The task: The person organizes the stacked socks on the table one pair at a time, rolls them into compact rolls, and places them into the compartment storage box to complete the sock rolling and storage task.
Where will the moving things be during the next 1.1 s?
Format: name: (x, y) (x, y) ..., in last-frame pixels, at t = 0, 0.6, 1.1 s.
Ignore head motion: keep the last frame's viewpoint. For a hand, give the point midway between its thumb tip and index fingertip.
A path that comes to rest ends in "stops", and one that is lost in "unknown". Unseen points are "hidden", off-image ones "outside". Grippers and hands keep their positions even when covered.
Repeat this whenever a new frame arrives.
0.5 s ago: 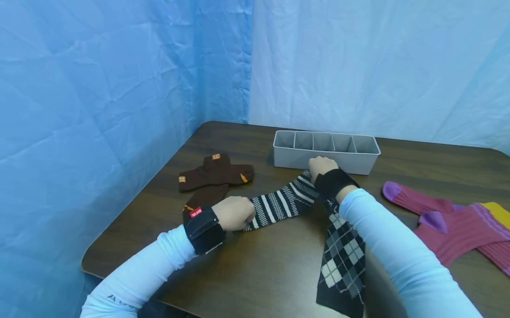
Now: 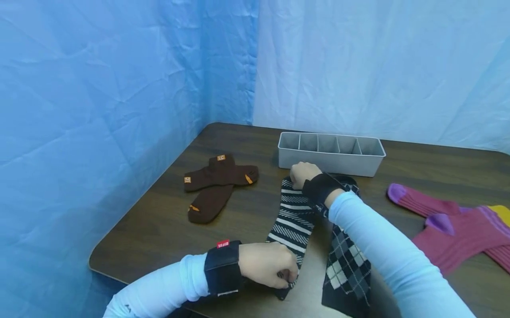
left hand: (287, 281) (282, 279) (294, 271)
right hand: (292, 185) (291, 185) (299, 178)

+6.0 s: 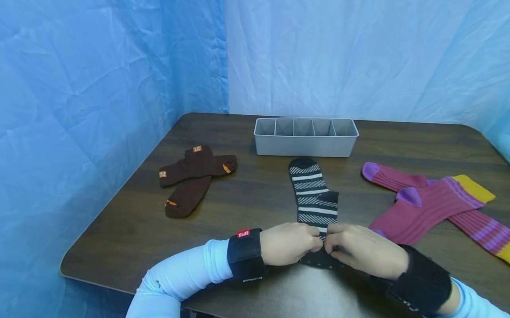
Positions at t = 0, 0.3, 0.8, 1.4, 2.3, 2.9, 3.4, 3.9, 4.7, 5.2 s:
black and white striped sock: (316, 204) (316, 205) (316, 204) (313, 198) (314, 198) (306, 195) (307, 195) (304, 204) stops
black and grey argyle sock: hidden hidden (319, 253) (319, 253) (320, 242) (316, 242) (319, 241) (319, 249) (317, 244) (321, 243)
left hand: (310, 252) (309, 256) (304, 249) (308, 243) (304, 240) (307, 232) (307, 239) (304, 245) (308, 234) (302, 239)
right hand: (326, 256) (325, 263) (324, 254) (326, 247) (327, 247) (322, 235) (321, 243) (323, 249) (324, 240) (320, 245)

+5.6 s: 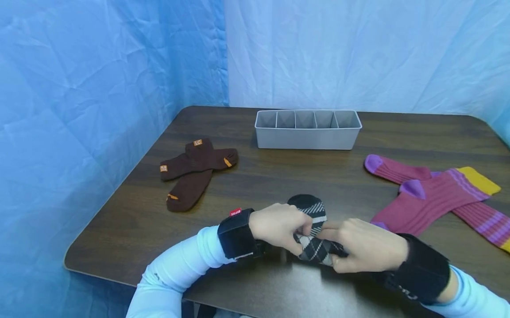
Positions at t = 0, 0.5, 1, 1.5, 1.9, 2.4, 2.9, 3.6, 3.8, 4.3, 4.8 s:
black and grey argyle sock: (318, 250) (323, 250) (319, 234) (317, 231) (314, 225) (310, 231) (310, 227) (312, 217) (314, 218) (316, 209) (309, 208)
left hand: (300, 241) (310, 243) (298, 220) (301, 217) (299, 217) (300, 225) (297, 227) (300, 213) (300, 211) (305, 206) (298, 205)
right hand: (321, 249) (322, 245) (312, 236) (316, 230) (316, 223) (315, 231) (316, 226) (310, 218) (311, 220) (311, 217) (303, 212)

